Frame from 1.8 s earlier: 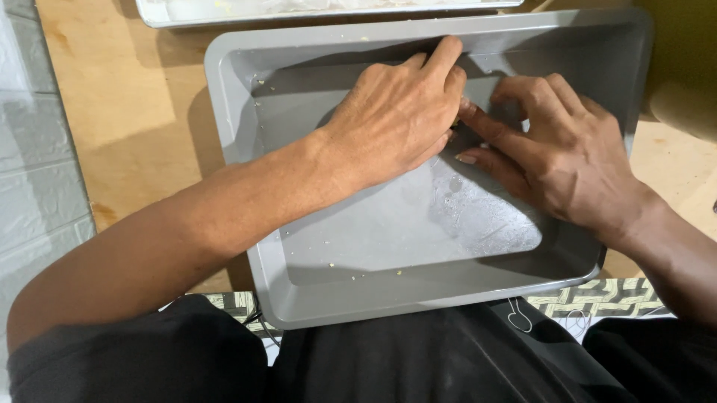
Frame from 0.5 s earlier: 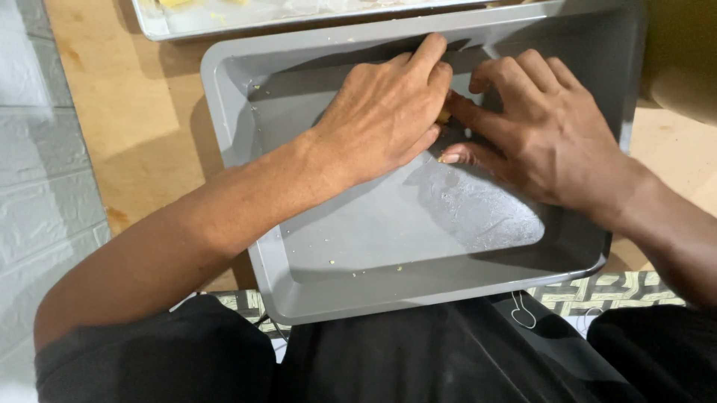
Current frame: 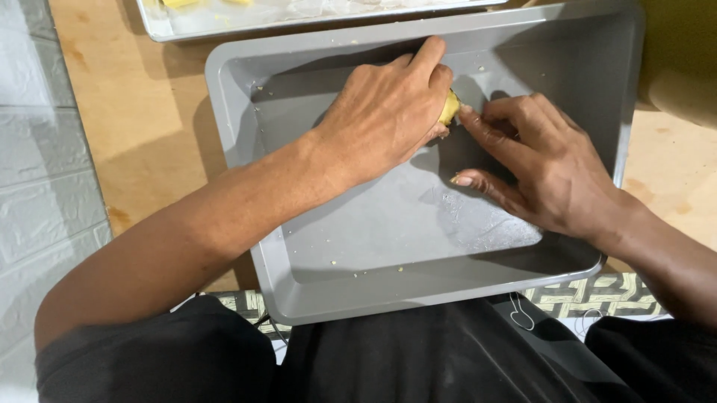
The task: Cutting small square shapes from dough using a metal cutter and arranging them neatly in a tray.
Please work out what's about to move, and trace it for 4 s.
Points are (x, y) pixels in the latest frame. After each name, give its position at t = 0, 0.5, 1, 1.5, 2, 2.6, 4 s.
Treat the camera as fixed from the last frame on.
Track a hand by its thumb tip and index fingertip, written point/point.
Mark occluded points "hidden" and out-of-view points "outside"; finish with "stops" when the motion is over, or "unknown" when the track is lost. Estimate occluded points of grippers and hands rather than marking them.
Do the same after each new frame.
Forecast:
left hand: (441, 127)/(425, 89) (432, 137)/(423, 87) (430, 124)/(419, 100) (433, 124)/(420, 100) (430, 119)/(420, 97) (429, 122)/(420, 98) (444, 129)/(429, 84)
right hand: (461, 180)/(464, 112) (456, 178)/(451, 118) (449, 174)/(441, 119) (443, 165)/(438, 106) (447, 152)/(444, 93) (444, 174)/(429, 113) (469, 154)/(467, 90)

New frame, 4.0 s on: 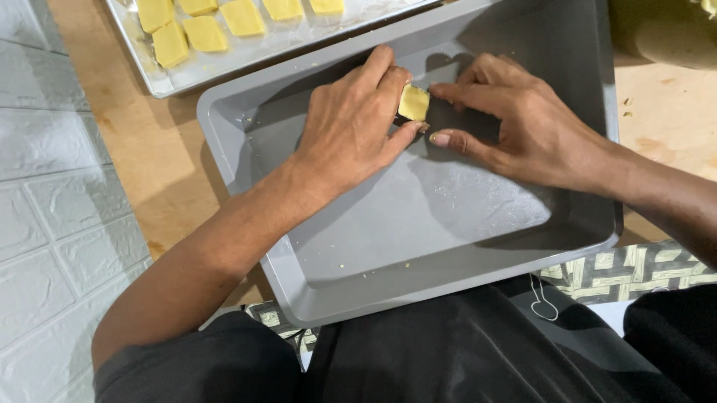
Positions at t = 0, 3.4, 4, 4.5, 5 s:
left hand: (422, 125)/(397, 86) (416, 123)/(411, 76) (401, 118)/(389, 87) (404, 113)/(387, 89) (420, 123)/(391, 85)
right hand: (442, 145)/(432, 85) (623, 65)/outside (414, 115)/(415, 107) (443, 92)/(407, 95) (455, 122)/(426, 85)

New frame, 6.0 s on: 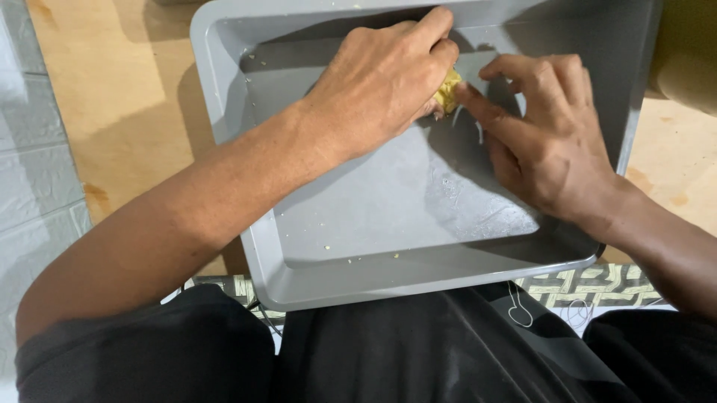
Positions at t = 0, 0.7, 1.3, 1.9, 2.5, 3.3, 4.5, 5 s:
left hand: (431, 94)/(428, 67) (432, 102)/(430, 63) (436, 98)/(430, 66) (460, 138)/(421, 66) (446, 116)/(429, 74) (447, 112)/(435, 73) (444, 114)/(434, 73) (436, 110)/(445, 58)
right hand: (498, 109)/(460, 90) (482, 135)/(463, 108) (489, 109)/(466, 105) (520, 94)/(487, 87) (511, 79)/(469, 77) (516, 87)/(460, 80) (499, 84)/(449, 73) (577, 113)/(543, 77)

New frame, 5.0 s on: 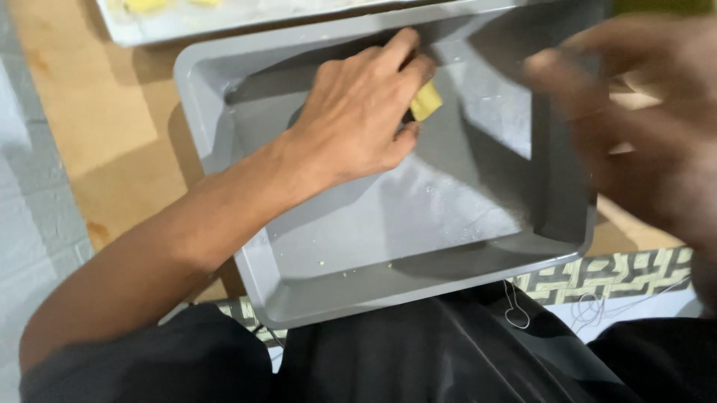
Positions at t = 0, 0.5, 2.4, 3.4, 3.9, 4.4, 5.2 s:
small square metal cutter: (422, 104) (446, 92) (429, 91) (426, 96) (426, 95) (431, 97) (431, 103)
small piece of yellow dough: (426, 102) (451, 90) (434, 89) (429, 93) (428, 91) (433, 93) (431, 100)
left hand: (413, 125)/(415, 75) (459, 105)/(451, 75) (432, 111)/(435, 66) (417, 106)/(413, 78) (432, 137)/(408, 69) (425, 110)/(413, 77) (423, 100)/(413, 85)
right hand: (542, 117)/(503, 88) (694, 3)/outside unknown

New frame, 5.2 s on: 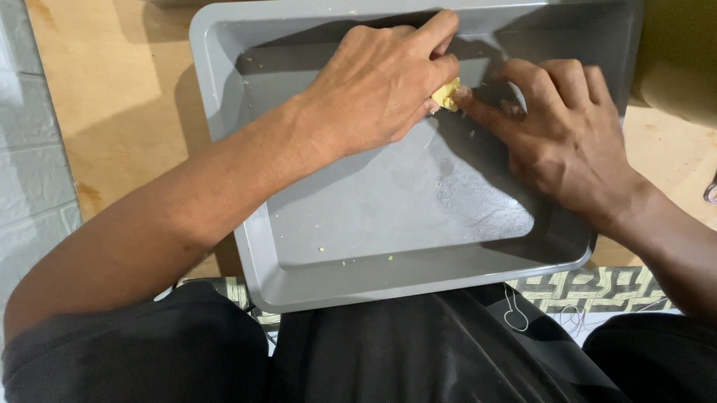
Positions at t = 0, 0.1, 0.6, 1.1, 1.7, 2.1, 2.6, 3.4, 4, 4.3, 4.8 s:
small square metal cutter: (446, 97) (447, 97) (447, 93) (450, 86) (451, 81) (450, 86) (449, 88) (448, 84) (450, 80) stops
small piece of yellow dough: (446, 94) (448, 94) (448, 90) (452, 82) (453, 78) (453, 86) (451, 88) (451, 82) (451, 78) stops
left hand: (437, 93)/(429, 76) (434, 98)/(428, 76) (433, 100)/(430, 75) (425, 111)/(430, 74) (424, 112)/(437, 58) (439, 113)/(433, 52) (444, 109)/(425, 51) (446, 106)/(434, 52) (439, 100)/(440, 59) (438, 99)/(445, 53) (436, 111)/(429, 52)
right hand: (517, 104)/(461, 91) (515, 95)/(469, 90) (512, 88)/(465, 76) (491, 98)/(437, 84) (490, 91)/(438, 82) (507, 77)/(452, 60) (508, 76)/(448, 66) (537, 94)/(471, 66) (510, 117)/(457, 89) (520, 104)/(463, 85) (491, 116)/(453, 78)

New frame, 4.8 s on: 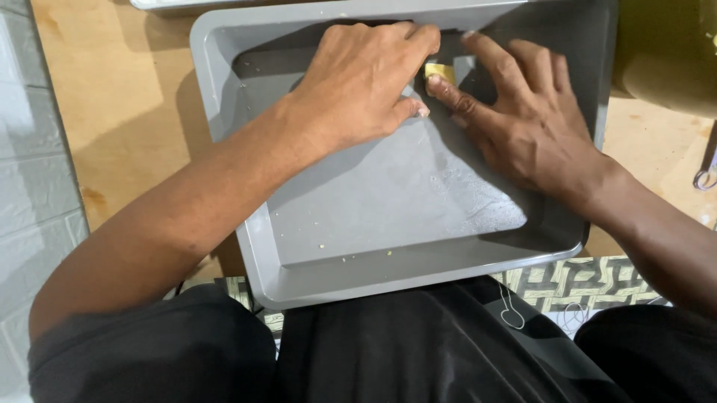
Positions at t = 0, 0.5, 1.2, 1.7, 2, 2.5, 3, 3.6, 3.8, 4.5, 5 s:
small square metal cutter: (438, 78) (439, 83) (442, 76) (442, 86) (444, 92) (443, 86) stops
small piece of yellow dough: (439, 75) (439, 82) (442, 73) (445, 84) (448, 93) (445, 84) stops
left hand: (426, 110)/(416, 55) (421, 109)/(414, 47) (410, 115)/(407, 47) (418, 103)/(436, 58) (419, 104)/(423, 81) (445, 112)/(449, 51) (442, 103)/(426, 62) stops
right hand: (478, 112)/(439, 77) (442, 120)/(439, 59) (441, 114)/(428, 96) (481, 102)/(442, 95) (461, 104)/(448, 81) (509, 106)/(491, 68) (489, 113)/(460, 77) (508, 107)/(468, 79) (506, 113)/(466, 93) (512, 108)/(474, 103) (504, 91)/(464, 63)

